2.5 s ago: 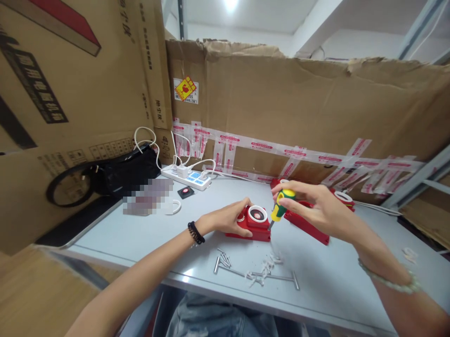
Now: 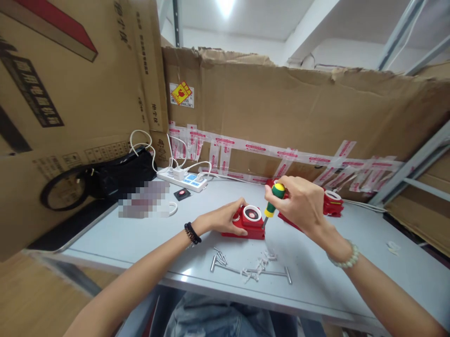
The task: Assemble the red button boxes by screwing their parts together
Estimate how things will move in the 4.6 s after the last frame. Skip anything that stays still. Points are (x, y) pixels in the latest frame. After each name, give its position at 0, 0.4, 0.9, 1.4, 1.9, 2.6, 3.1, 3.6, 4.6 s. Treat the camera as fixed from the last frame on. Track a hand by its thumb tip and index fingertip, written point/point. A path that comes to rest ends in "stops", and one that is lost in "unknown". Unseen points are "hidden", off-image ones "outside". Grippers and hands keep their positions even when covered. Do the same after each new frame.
red button box: (246, 224) (246, 223) (246, 223) (242, 215) (243, 220) (238, 224) stops
green and yellow screwdriver: (272, 204) (274, 208) (275, 204) (296, 180) (288, 209) (264, 219) (244, 229) (277, 209) (280, 197)
left hand: (247, 237)/(251, 214) (247, 237)/(250, 214) (247, 238)/(251, 213) (247, 221)/(240, 200) (234, 229)/(244, 203) (239, 234)/(246, 207) (239, 234)/(240, 212) (241, 236)/(243, 212) (243, 236)/(241, 214)
right hand: (269, 188)/(277, 193) (277, 206)/(265, 205) (267, 190)/(276, 194) (298, 165)/(301, 171) (286, 191)/(292, 195) (264, 204)/(267, 209) (246, 214)/(248, 217) (284, 194)/(285, 198) (287, 184)/(288, 188)

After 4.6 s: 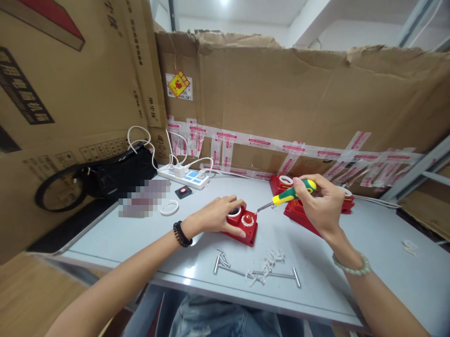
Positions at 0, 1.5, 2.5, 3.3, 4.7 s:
green and yellow screwdriver: (288, 195) (258, 190) (265, 191) stops
right hand: (296, 180)/(297, 184) (255, 177)/(249, 173) (262, 173)/(268, 173) (258, 175)/(266, 175) (263, 182)/(258, 175)

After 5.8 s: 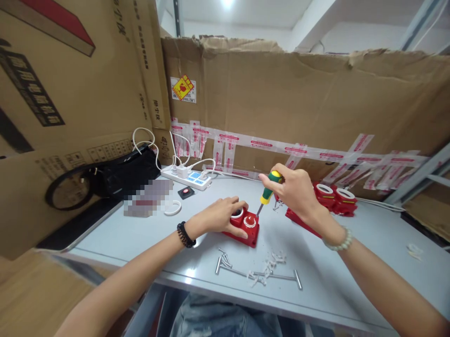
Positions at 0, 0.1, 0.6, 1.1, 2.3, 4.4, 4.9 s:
green and yellow screwdriver: (268, 193) (269, 193) (265, 194) (266, 195) (266, 229) (276, 209) (263, 202)
right hand: (261, 177)/(271, 182) (263, 174)/(274, 180) (261, 175)/(271, 181) (260, 178)/(267, 183) (271, 200)/(277, 210) (277, 190)/(282, 197) (253, 187)/(265, 195)

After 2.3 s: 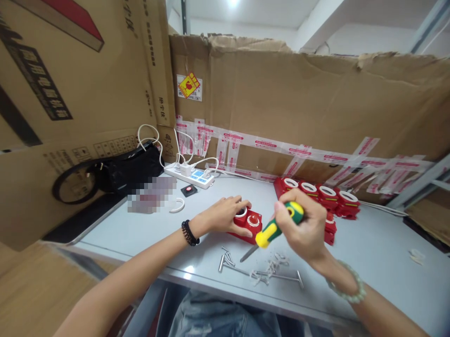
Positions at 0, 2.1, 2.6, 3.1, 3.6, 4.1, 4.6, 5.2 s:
green and yellow screwdriver: (273, 229) (283, 209) (270, 202) (267, 202) (269, 203) (272, 204) (266, 204) (271, 204)
right hand: (278, 201)/(284, 210) (284, 191)/(289, 198) (260, 187)/(271, 195) (264, 198)/(256, 190) (263, 184)/(276, 190) (273, 190)/(267, 180) (265, 191)/(254, 185) (264, 191)/(269, 190)

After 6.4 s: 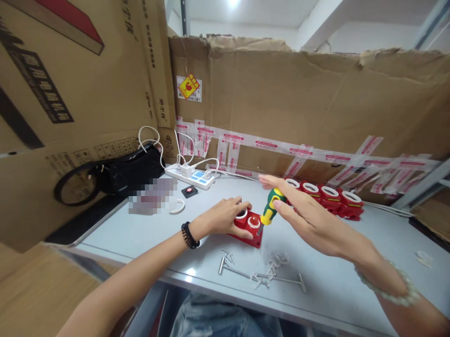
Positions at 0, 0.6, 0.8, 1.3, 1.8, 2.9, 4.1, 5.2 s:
red button box: (247, 227) (247, 227) (246, 227) (247, 226) (246, 227) (247, 227) (244, 208) (242, 203)
green and yellow screwdriver: (271, 208) (269, 210) (274, 206) (273, 206) (269, 210) (269, 203) (332, 228) (300, 273)
metal T-wrench with white string: (294, 282) (294, 282) (294, 282) (294, 282) (294, 282) (294, 282) (294, 282) (282, 278)
left hand: (254, 240)/(251, 211) (253, 239)/(251, 210) (254, 239)/(251, 211) (253, 240)/(250, 210) (254, 240)/(250, 211) (253, 240)/(251, 211) (239, 215)/(242, 179) (244, 209)/(241, 175)
right hand: (275, 202)/(260, 180) (270, 202)/(263, 194) (269, 187)/(284, 196) (265, 194)/(275, 199) (270, 209)/(261, 199) (262, 186)/(276, 195) (305, 222)/(316, 223) (296, 277)/(294, 276)

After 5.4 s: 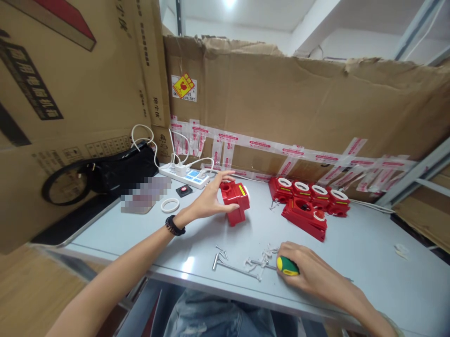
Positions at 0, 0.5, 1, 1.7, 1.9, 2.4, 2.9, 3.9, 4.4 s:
red button box: (235, 201) (237, 203) (235, 221) (238, 214) (234, 214) (241, 237) (222, 212) (233, 218) (228, 212)
green and yellow screwdriver: (288, 266) (304, 215) (302, 212) (299, 208) (302, 207) (300, 207) (314, 205) (269, 214) (283, 221)
metal T-wrench with white string: (271, 268) (277, 211) (272, 192) (269, 198) (269, 193) (268, 190) (280, 196) (257, 213) (260, 211)
left hand: (237, 207)/(235, 174) (239, 205)/(242, 188) (239, 222)/(248, 200) (242, 209)/(253, 185) (239, 210)/(248, 191) (248, 231)/(269, 203) (223, 200)/(237, 184) (235, 203)/(249, 188) (231, 194)/(245, 180)
right hand: (288, 270)/(286, 275) (290, 219)/(291, 221) (280, 198)/(280, 198) (278, 207)/(271, 202) (282, 201)/(275, 197) (279, 201)/(273, 196) (295, 205)/(291, 203) (256, 219)/(254, 217) (263, 220)/(264, 223)

